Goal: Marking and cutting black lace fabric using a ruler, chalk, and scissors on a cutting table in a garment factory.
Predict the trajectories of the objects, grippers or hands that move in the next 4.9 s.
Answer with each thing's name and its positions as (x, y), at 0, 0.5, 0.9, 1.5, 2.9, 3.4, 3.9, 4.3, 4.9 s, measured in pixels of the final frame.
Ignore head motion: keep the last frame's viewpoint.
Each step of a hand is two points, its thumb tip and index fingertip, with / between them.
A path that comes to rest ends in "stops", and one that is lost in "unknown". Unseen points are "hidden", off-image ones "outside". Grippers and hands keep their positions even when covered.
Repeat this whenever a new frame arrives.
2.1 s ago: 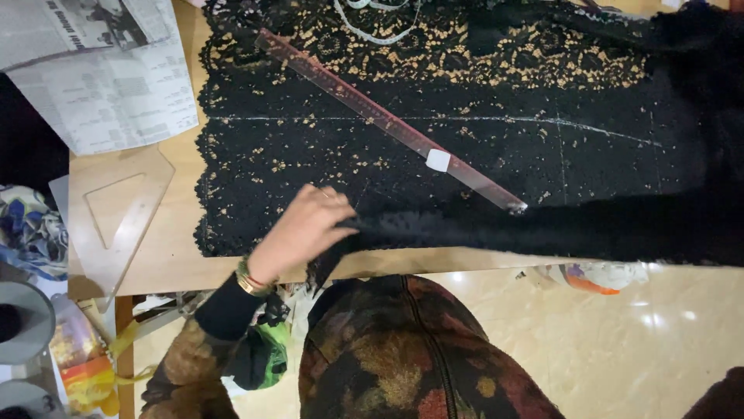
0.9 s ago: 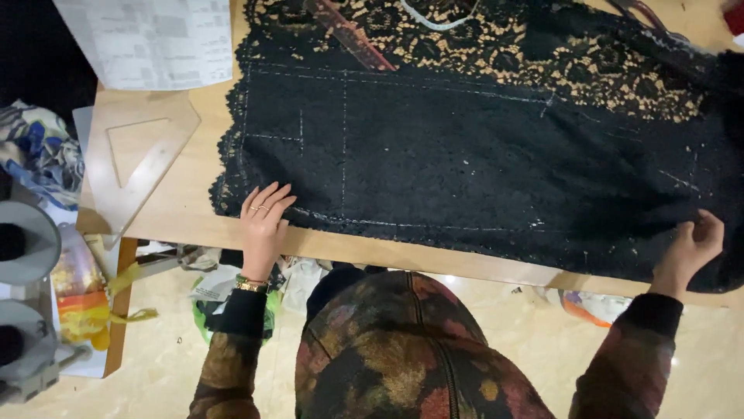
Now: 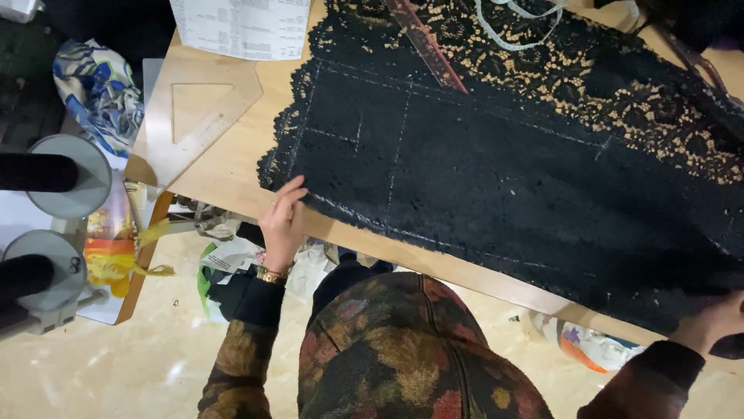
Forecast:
black lace piece with chalk marks: (494, 192) (503, 194) (503, 191) (591, 254) (665, 356) (690, 276) (494, 147) (475, 178) (480, 204)
left hand: (297, 199)/(305, 193) (303, 208)/(310, 203) (375, 197)/(378, 192) (504, 304)/(564, 222) (564, 350)/(556, 330) (517, 184)/(519, 176) (388, 175)/(402, 180) (354, 201)/(364, 200) (377, 245)/(382, 246)

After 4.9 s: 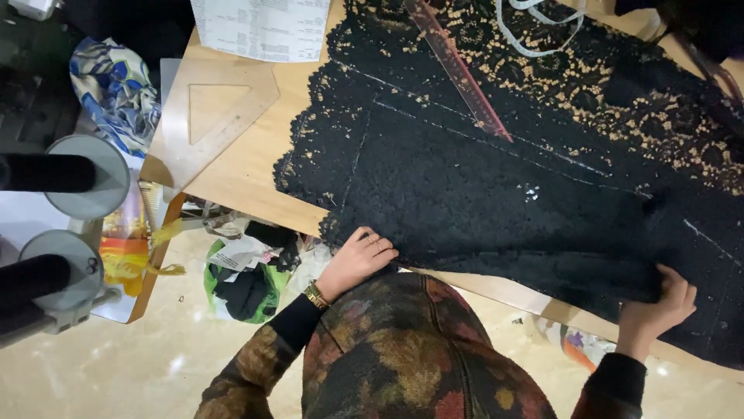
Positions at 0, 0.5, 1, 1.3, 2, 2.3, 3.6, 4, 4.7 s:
left hand: (391, 249)/(396, 251) (359, 146)/(349, 140) (367, 116)/(360, 111) (369, 111)/(365, 111) (368, 109)/(360, 116) (366, 109)/(363, 112) (361, 103)/(357, 102) (334, 191)/(329, 179) (342, 218)/(327, 209)
right hand: (647, 299)/(658, 268) (642, 305)/(645, 265) (627, 307)/(633, 269) (626, 304)/(632, 270) (625, 303)/(630, 269) (623, 305)/(629, 270) (623, 307)/(629, 268) (625, 295)/(635, 265) (625, 289)/(637, 260)

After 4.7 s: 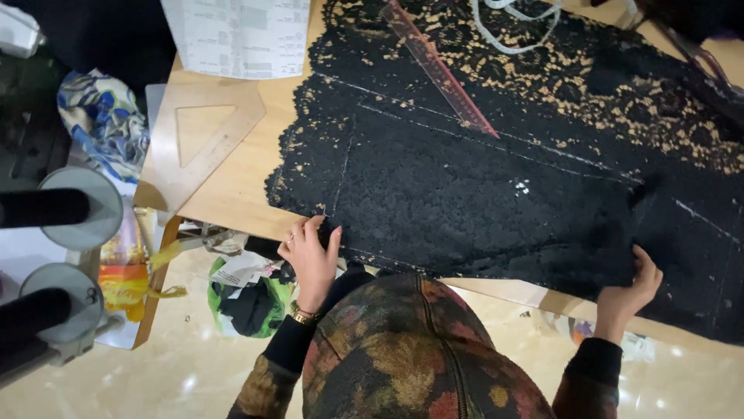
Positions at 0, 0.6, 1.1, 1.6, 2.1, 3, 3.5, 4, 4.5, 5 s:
black lace piece with chalk marks: (482, 206) (476, 210) (487, 211) (425, 207) (404, 210) (285, 180) (316, 174) (170, 153) (163, 120) (408, 185)
long clear pink ruler: (473, 114) (473, 114) (473, 114) (473, 114) (473, 114) (494, 139) (500, 168) (489, 180) (488, 157) (560, 166)
white tailor's chalk: hidden hidden hidden (552, 186) (529, 184) (536, 186) (549, 218) (548, 229) (550, 187) (605, 215)
left hand: (337, 229)/(322, 220) (345, 221)/(337, 217) (351, 228)/(337, 208) (392, 234)/(389, 221) (379, 232)/(367, 213) (274, 227)/(273, 218) (297, 206)/(302, 181) (152, 182)/(128, 192) (213, 154)/(167, 152) (415, 231)/(429, 231)
right hand: (625, 277)/(635, 247) (597, 270)/(641, 252) (636, 250)/(648, 245) (419, 250)/(410, 216) (518, 188)/(535, 175) (525, 184)/(534, 184) (537, 213)/(540, 214) (543, 224)/(542, 228) (543, 181)/(544, 184) (602, 206)/(603, 210)

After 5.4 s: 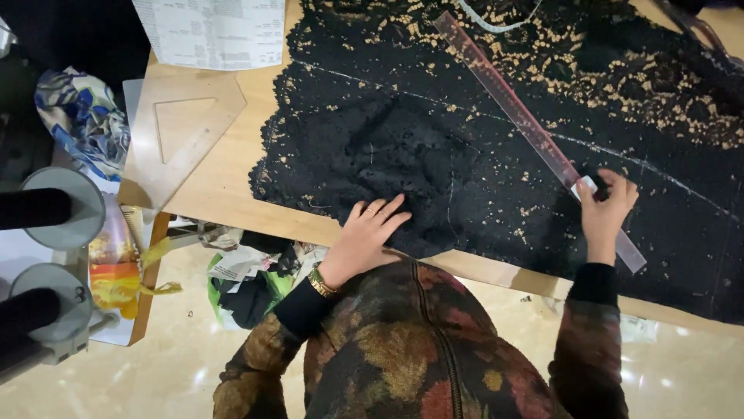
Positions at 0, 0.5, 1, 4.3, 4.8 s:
black lace piece with chalk marks: (389, 169) (404, 169) (402, 181) (533, 32) (516, 22)
long clear pink ruler: (538, 141) (551, 176) stops
left hand: (405, 256)/(408, 215) (408, 244)/(409, 221) (417, 161)/(404, 112) (324, 11)/outside (271, 1)/outside
right hand: (580, 183)/(600, 172) (466, 205)/(466, 196) (443, 124)/(441, 117) unknown

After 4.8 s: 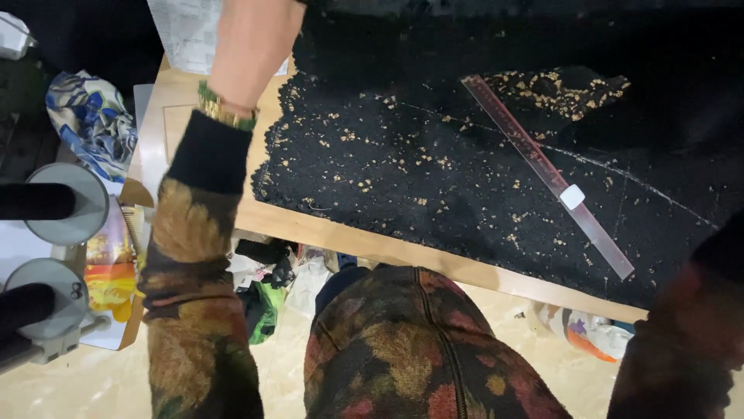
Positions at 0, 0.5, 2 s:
black lace piece with chalk marks: (511, 35) (477, 187) (596, 100)
left hand: (291, 11)/outside (326, 215)/(338, 214) (541, 275)/(514, 173)

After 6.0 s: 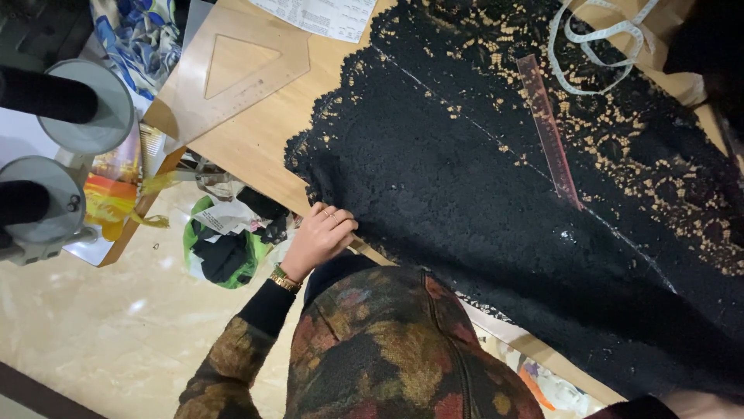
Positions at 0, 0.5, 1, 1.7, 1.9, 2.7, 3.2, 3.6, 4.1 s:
black lace piece with chalk marks: (494, 239) (495, 239) (513, 247) (517, 220) (517, 233) (741, 65) (672, 125) stops
long clear pink ruler: (563, 186) (563, 186) (563, 186) (563, 186) (563, 186) (563, 186) (563, 186) (591, 210) (584, 207)
white tailor's chalk: hidden hidden hidden hidden hidden (572, 237) (582, 234) (592, 246) (596, 247)
left hand: (355, 228)/(351, 230) (355, 229)/(351, 230) (388, 221)/(389, 220) (486, 252)/(489, 253) (473, 237)/(482, 232) (444, 223)/(445, 219) (438, 232)/(444, 220) (427, 231)/(436, 216) (411, 217)/(417, 198)

